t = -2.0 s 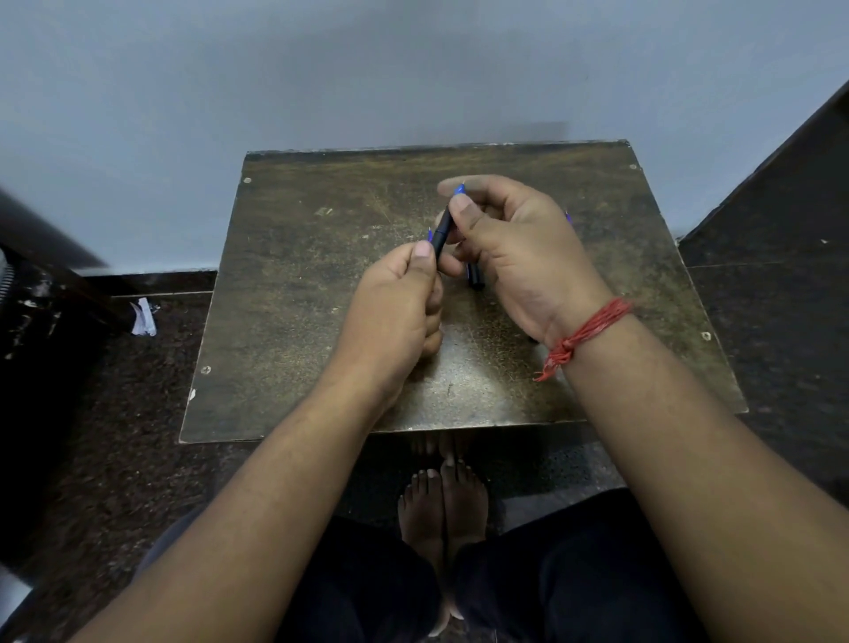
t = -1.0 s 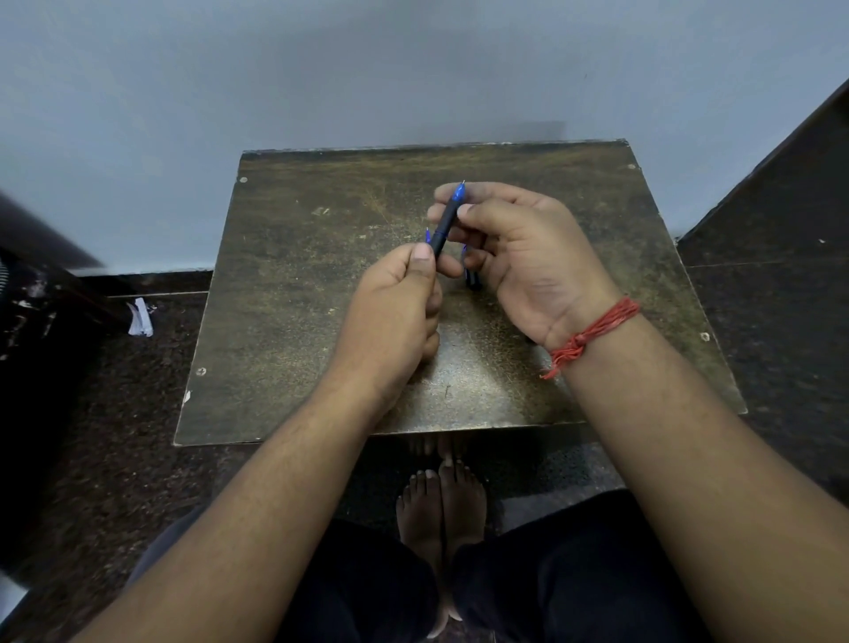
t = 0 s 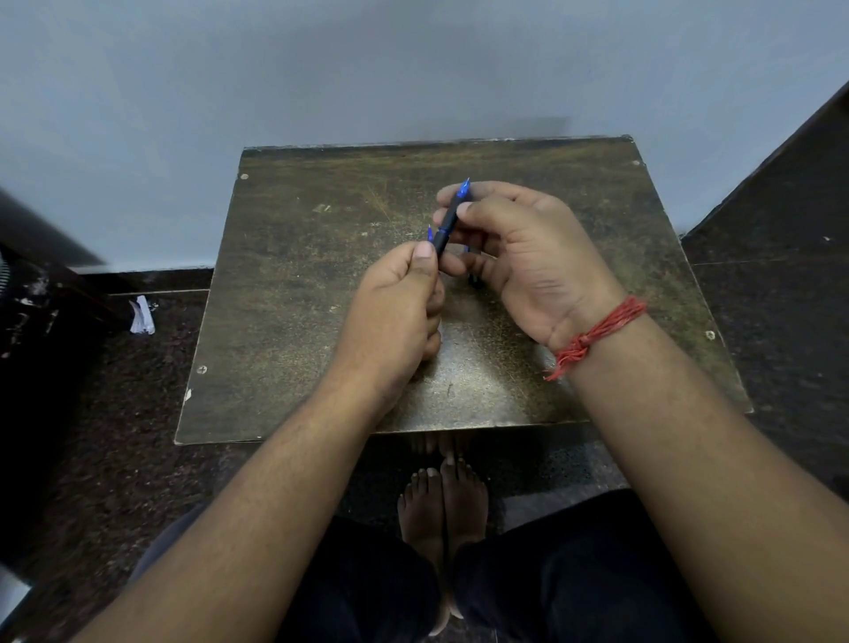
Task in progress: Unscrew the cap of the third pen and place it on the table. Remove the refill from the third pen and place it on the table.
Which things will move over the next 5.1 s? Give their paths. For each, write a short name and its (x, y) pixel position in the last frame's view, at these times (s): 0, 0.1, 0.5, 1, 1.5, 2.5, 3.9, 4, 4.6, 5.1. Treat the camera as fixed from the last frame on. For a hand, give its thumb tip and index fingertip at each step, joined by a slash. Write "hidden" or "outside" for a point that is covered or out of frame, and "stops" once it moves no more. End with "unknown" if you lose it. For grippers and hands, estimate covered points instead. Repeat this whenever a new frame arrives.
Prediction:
black pen grip with blue tip: (455, 207) (456, 207) (457, 205) (457, 205) (457, 207) (459, 202) (496, 234) (493, 240) (491, 266) (491, 266)
blue pen refill: hidden hidden hidden hidden hidden hidden (461, 208) (462, 209) (451, 215) (496, 191)
right hand: (461, 219)/(443, 207) (467, 228)/(441, 200) (453, 207)/(450, 207) (444, 206)/(459, 213) (451, 190)/(469, 202) (478, 211)/(463, 183) (501, 234)/(508, 220) (494, 235)/(507, 222) (459, 183)/(461, 227) (517, 150)/(514, 171)

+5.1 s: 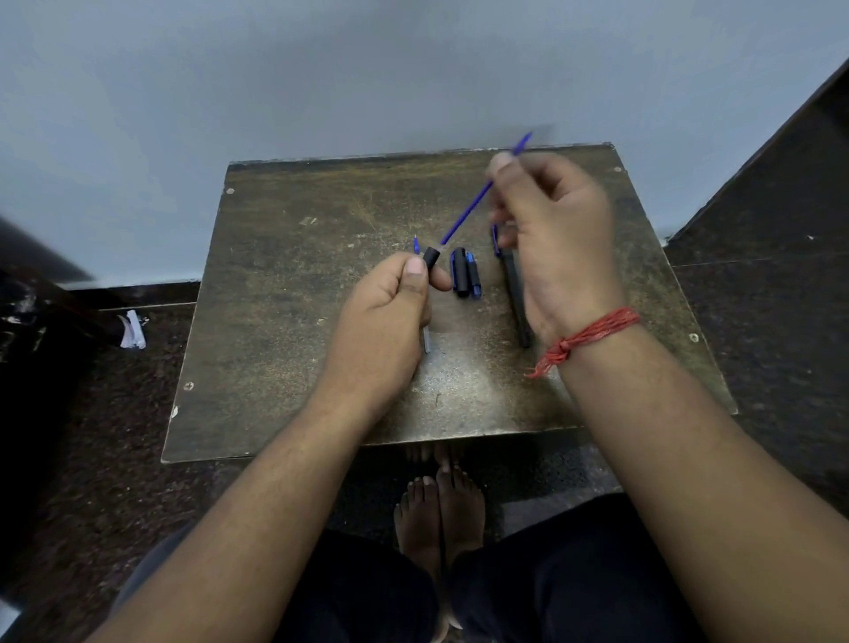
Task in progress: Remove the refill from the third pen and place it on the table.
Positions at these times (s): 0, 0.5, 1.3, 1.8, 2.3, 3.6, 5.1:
black pen barrel: (428, 261) (428, 261) (384, 244) (354, 239) (356, 242) (417, 258) (412, 255)
black pen grip with blue tip: (474, 274) (474, 274) (474, 274) hidden hidden hidden (471, 257)
blue pen refill: (475, 203) (549, 234) (541, 247) (535, 257) (535, 257) hidden hidden
blue pen refill: (422, 300) (422, 300) (422, 300) (398, 280) (406, 248) (437, 208) (423, 223)
left hand: (416, 256)/(450, 286) (414, 257)/(448, 286) (369, 243)/(408, 268) (341, 241)/(379, 258) (342, 244)/(380, 260) (402, 254)/(433, 286) (398, 256)/(433, 284)
right hand: (496, 162)/(494, 182) (546, 196)/(540, 209) (473, 213)/(480, 225) (409, 286)/(416, 288) (410, 266)/(428, 277) (419, 227)/(429, 224) (478, 253)/(480, 241)

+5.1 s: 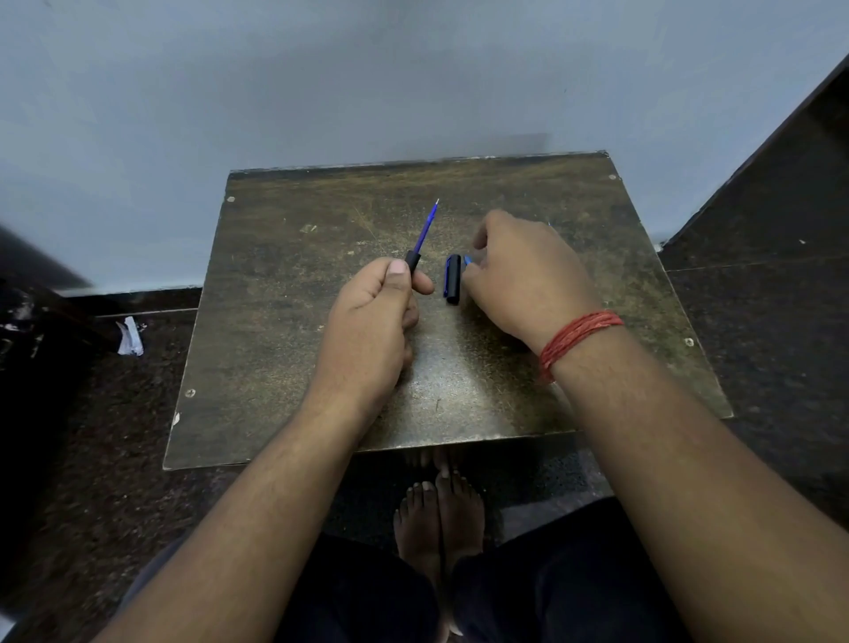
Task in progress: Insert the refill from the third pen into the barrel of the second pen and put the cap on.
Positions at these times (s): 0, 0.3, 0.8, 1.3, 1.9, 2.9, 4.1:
black pen barrel: (413, 262) (414, 264) (429, 271) (431, 273) (431, 273) (435, 272) (428, 269)
black pen grip with blue tip: (470, 264) (470, 222) (494, 191) (475, 204) (478, 203) (455, 240) (443, 236)
blue pen refill: (424, 232) (428, 233) (447, 242) (448, 247) (447, 247) hidden hidden
left hand: (399, 263)/(433, 291) (401, 263)/(433, 293) (416, 268)/(449, 300) (416, 271)/(448, 302) (416, 269)/(449, 301) (424, 269)/(450, 301) (417, 265)/(443, 297)
right hand: (477, 260)/(479, 248) (475, 214)/(471, 209) (505, 188)/(499, 178) (484, 198)/(470, 190) (490, 202)/(468, 193) (427, 215)/(461, 250) (426, 217)/(442, 235)

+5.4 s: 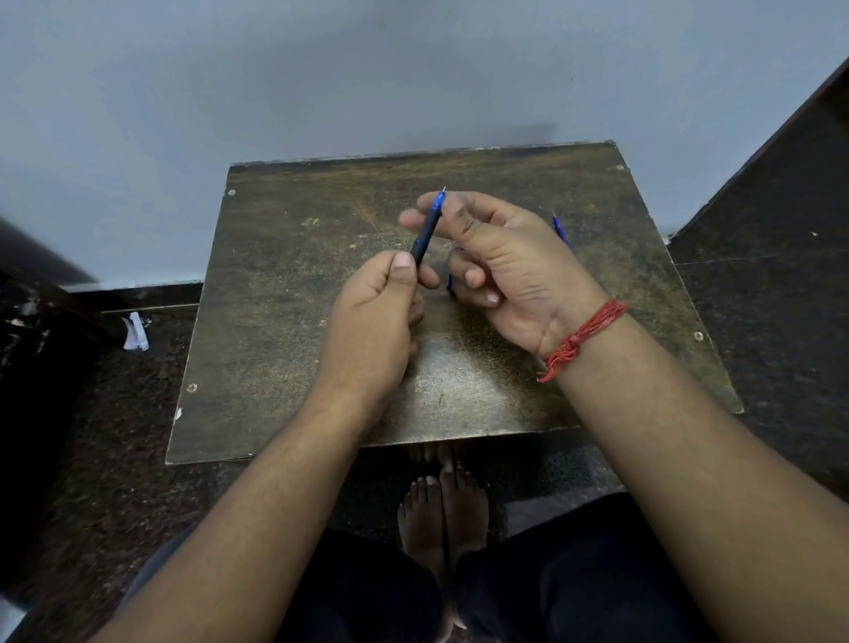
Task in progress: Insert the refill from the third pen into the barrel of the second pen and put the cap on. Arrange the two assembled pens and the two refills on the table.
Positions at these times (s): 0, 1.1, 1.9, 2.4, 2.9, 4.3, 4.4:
black pen barrel: (417, 259) (397, 251) (398, 252) (432, 264) (412, 262) (487, 324) (490, 331)
black pen grip with blue tip: (430, 223) (406, 222) (407, 224) (448, 237) hidden hidden hidden
black pen cap with blue clip: (451, 282) (451, 282) (446, 209) (487, 190) (430, 225) (468, 234) (470, 234)
left hand: (403, 253)/(435, 282) (391, 252)/(419, 276) (390, 252)/(418, 279) (422, 263)/(445, 294) (408, 260)/(434, 287) (417, 274)/(379, 223) (417, 274)/(377, 220)
right hand: (442, 209)/(426, 212) (470, 215)/(473, 209) (441, 224)/(442, 220) (490, 182)/(482, 166) (423, 218)/(436, 203) (466, 240)/(480, 226) (471, 229)/(484, 218)

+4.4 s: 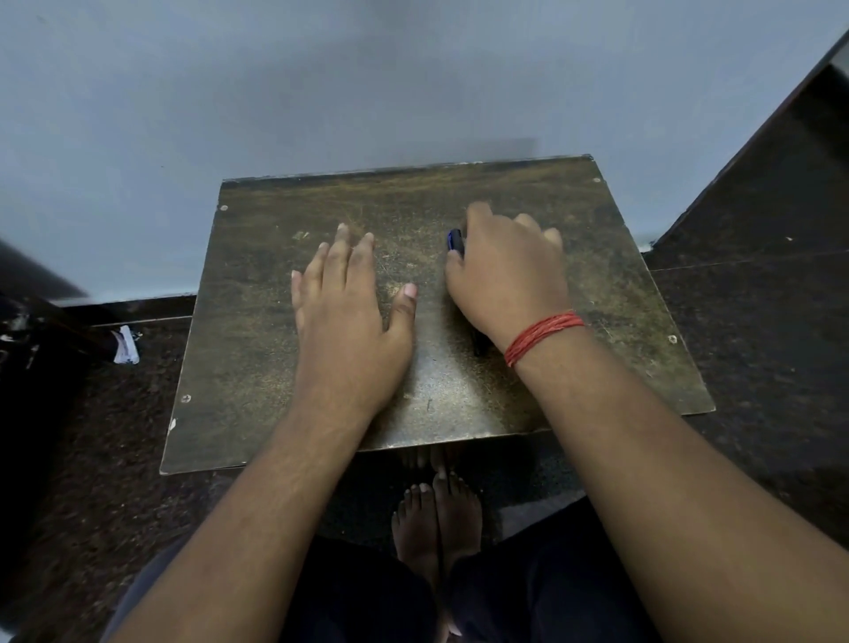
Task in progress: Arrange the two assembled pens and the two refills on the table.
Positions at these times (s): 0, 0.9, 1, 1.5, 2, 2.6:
black pen barrel: (476, 338) (414, 295) (390, 295) (393, 326) stops
black pen cap with blue clip: (455, 245) (407, 257) (385, 260) (376, 262) stops
blue pen refill: hidden (527, 274) (527, 274) (515, 246) (504, 244) (463, 249)
capped black pen: hidden (422, 247) (397, 248) (400, 300) stops
blue pen refill: (559, 290) (559, 290) (559, 290) hidden hidden (467, 255)
left hand: (404, 285)/(365, 234) (354, 273)/(306, 230) (339, 274)/(294, 233) (386, 280)/(348, 232) (397, 284)/(360, 232) (396, 282)/(360, 235)
right hand: (456, 241)/(468, 230) (419, 295)/(425, 262) (402, 299)/(402, 269) (510, 249)/(539, 228) (518, 272)/(517, 251) (477, 285)/(473, 268)

